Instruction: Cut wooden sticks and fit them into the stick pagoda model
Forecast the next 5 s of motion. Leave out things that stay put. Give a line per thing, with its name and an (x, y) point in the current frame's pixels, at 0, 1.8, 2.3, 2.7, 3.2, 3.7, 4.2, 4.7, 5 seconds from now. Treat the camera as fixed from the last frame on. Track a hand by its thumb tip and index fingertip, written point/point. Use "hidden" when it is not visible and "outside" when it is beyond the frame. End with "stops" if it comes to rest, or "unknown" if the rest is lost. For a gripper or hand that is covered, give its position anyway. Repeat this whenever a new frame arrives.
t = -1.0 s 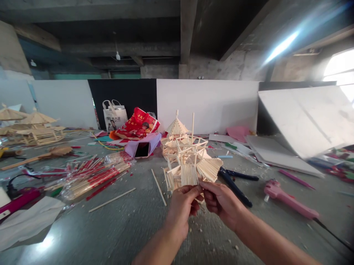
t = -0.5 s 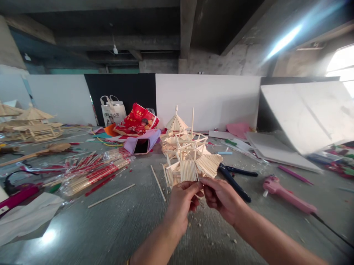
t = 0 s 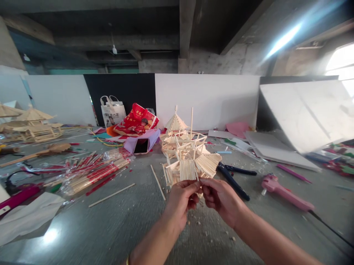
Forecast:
long thin wooden stick: (158, 182) (151, 183) (114, 189) (128, 180) (142, 171) (151, 170) stops
left hand: (201, 182)/(203, 185) (155, 173)/(153, 174) (123, 194)/(123, 190) unknown
right hand: (202, 180)/(208, 188) (211, 225)/(207, 233) (209, 228)/(208, 239) (210, 227)/(204, 233) (212, 229)/(206, 233) stops

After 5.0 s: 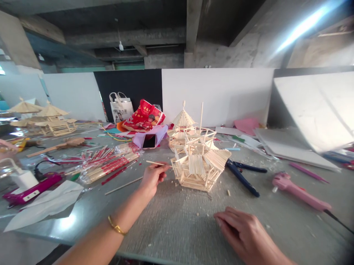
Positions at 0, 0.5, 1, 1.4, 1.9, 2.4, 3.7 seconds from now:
long thin wooden stick: (161, 164) (163, 164) (164, 163) (160, 161) (163, 162) (162, 161) (149, 188)
left hand: (171, 166)/(168, 164) (173, 166)/(170, 165) (174, 166)/(172, 165) (170, 164)/(168, 163) (172, 165)/(169, 164) (171, 165)/(169, 164) (144, 191)/(154, 190)
right hand: (221, 221)/(216, 226) (221, 220)/(217, 226) (221, 219)/(217, 225) (221, 220)/(217, 226) (221, 221)/(218, 227) (221, 220)/(218, 226) (205, 196)/(204, 193)

